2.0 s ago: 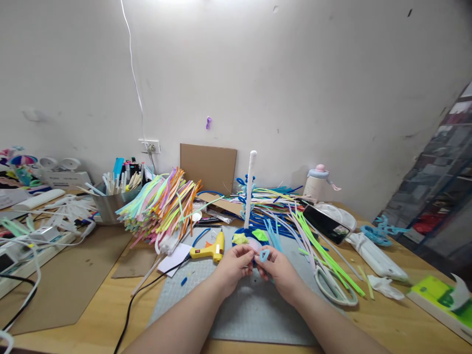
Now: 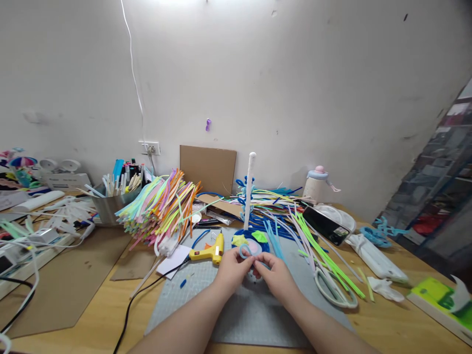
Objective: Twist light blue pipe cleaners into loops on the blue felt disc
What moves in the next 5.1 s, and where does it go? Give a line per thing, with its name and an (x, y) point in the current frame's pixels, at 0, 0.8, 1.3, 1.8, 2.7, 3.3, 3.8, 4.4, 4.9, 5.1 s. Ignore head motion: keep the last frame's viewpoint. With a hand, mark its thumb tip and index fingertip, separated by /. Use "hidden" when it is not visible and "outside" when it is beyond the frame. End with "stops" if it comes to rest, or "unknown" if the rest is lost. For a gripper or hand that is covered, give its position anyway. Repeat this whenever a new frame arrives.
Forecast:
light blue pipe cleaner: (249, 256) (251, 254) (254, 255) (261, 262) (254, 257) (255, 257) (260, 263) (253, 256) stops

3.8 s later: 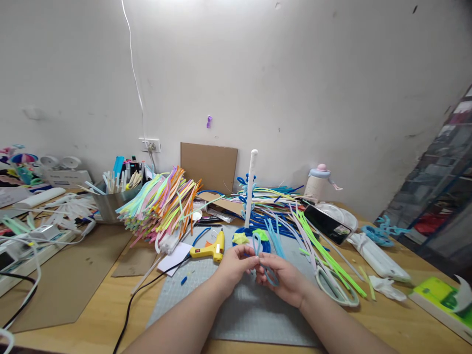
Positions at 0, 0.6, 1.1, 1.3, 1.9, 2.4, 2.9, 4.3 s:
light blue pipe cleaner: (261, 261) (254, 254) (255, 255) (255, 255) (251, 257) (251, 258) (250, 254) (256, 261)

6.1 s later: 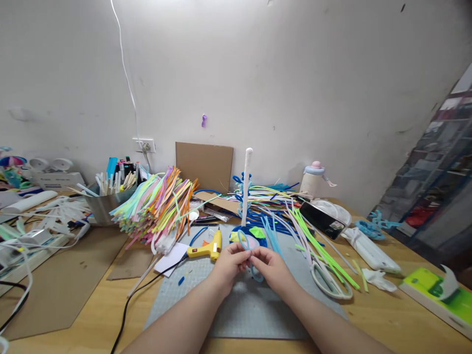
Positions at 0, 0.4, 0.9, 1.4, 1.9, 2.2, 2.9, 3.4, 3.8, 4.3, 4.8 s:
light blue pipe cleaner: (249, 256) (254, 261) (250, 254) (254, 253) (254, 259) (256, 265) (248, 245) (249, 250) (250, 251) (251, 255) (251, 256)
left hand: (252, 251)/(247, 256) (257, 259)/(259, 263) (249, 249)/(248, 253) (252, 250)/(251, 250) (259, 263)/(260, 259) (253, 260)/(263, 261) (251, 246)/(247, 249) (253, 248)/(252, 256) (255, 253)/(254, 254) (254, 253)/(249, 260) (250, 255)/(246, 257)
right hand: (248, 257)/(247, 262) (253, 258)/(255, 264) (254, 252)/(251, 253) (252, 255)/(254, 252) (256, 253)/(258, 258) (257, 257)/(261, 262) (255, 251)/(253, 251) (255, 252)/(255, 256) (255, 253)/(255, 254) (255, 257)/(253, 257) (254, 257)/(250, 257)

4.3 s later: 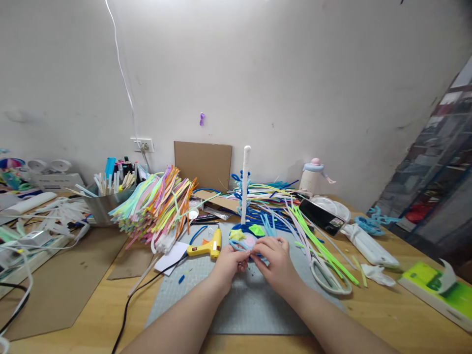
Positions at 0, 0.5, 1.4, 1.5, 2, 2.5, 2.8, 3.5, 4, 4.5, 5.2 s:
right hand: (255, 254)/(252, 255) (254, 254)/(250, 255) (252, 257)/(249, 262) (252, 257)/(248, 255) (253, 255)/(249, 262) (253, 258)/(250, 264) (254, 258)/(249, 264) (253, 259)/(251, 264) (254, 253)/(251, 262) (253, 253)/(251, 257) (256, 255)/(254, 258)

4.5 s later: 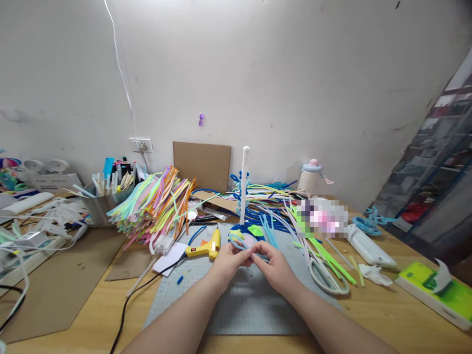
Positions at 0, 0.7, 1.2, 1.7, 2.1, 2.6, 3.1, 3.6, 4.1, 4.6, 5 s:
light blue pipe cleaner: (247, 248) (249, 250) (249, 250) (249, 250) (247, 249) (248, 247) (248, 250) (249, 251) (246, 250) (246, 248) (256, 254)
left hand: (253, 249)/(250, 250) (255, 255)/(251, 258) (254, 256)/(251, 258) (254, 256)/(251, 258) (254, 258)/(252, 261) (252, 254)/(251, 254) (251, 249)/(246, 250) (249, 248)/(247, 249) (253, 250)/(249, 254) (255, 255)/(252, 252) (249, 272)/(263, 260)

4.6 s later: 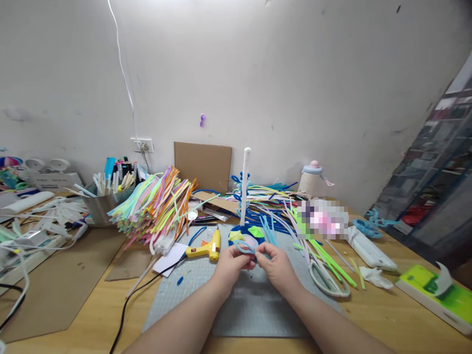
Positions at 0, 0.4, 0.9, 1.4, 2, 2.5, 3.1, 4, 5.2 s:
light blue pipe cleaner: (246, 249) (257, 255) (249, 250) (255, 250) (258, 257) (266, 264) (266, 267) (264, 258) (258, 247)
left hand: (255, 256)/(253, 253) (249, 273)/(264, 262) (248, 246)/(252, 249) (250, 249)/(250, 253) (251, 253)/(252, 258) (254, 260)/(251, 260) (253, 261)/(250, 261) (255, 252)/(256, 257) (252, 246)/(250, 252)
right hand: (256, 253)/(256, 259) (258, 252)/(258, 257) (251, 252)/(255, 252) (254, 251)/(253, 253) (254, 255)/(256, 254) (254, 262)/(256, 258) (253, 263)/(255, 261) (253, 253)/(260, 254) (265, 241)/(263, 244)

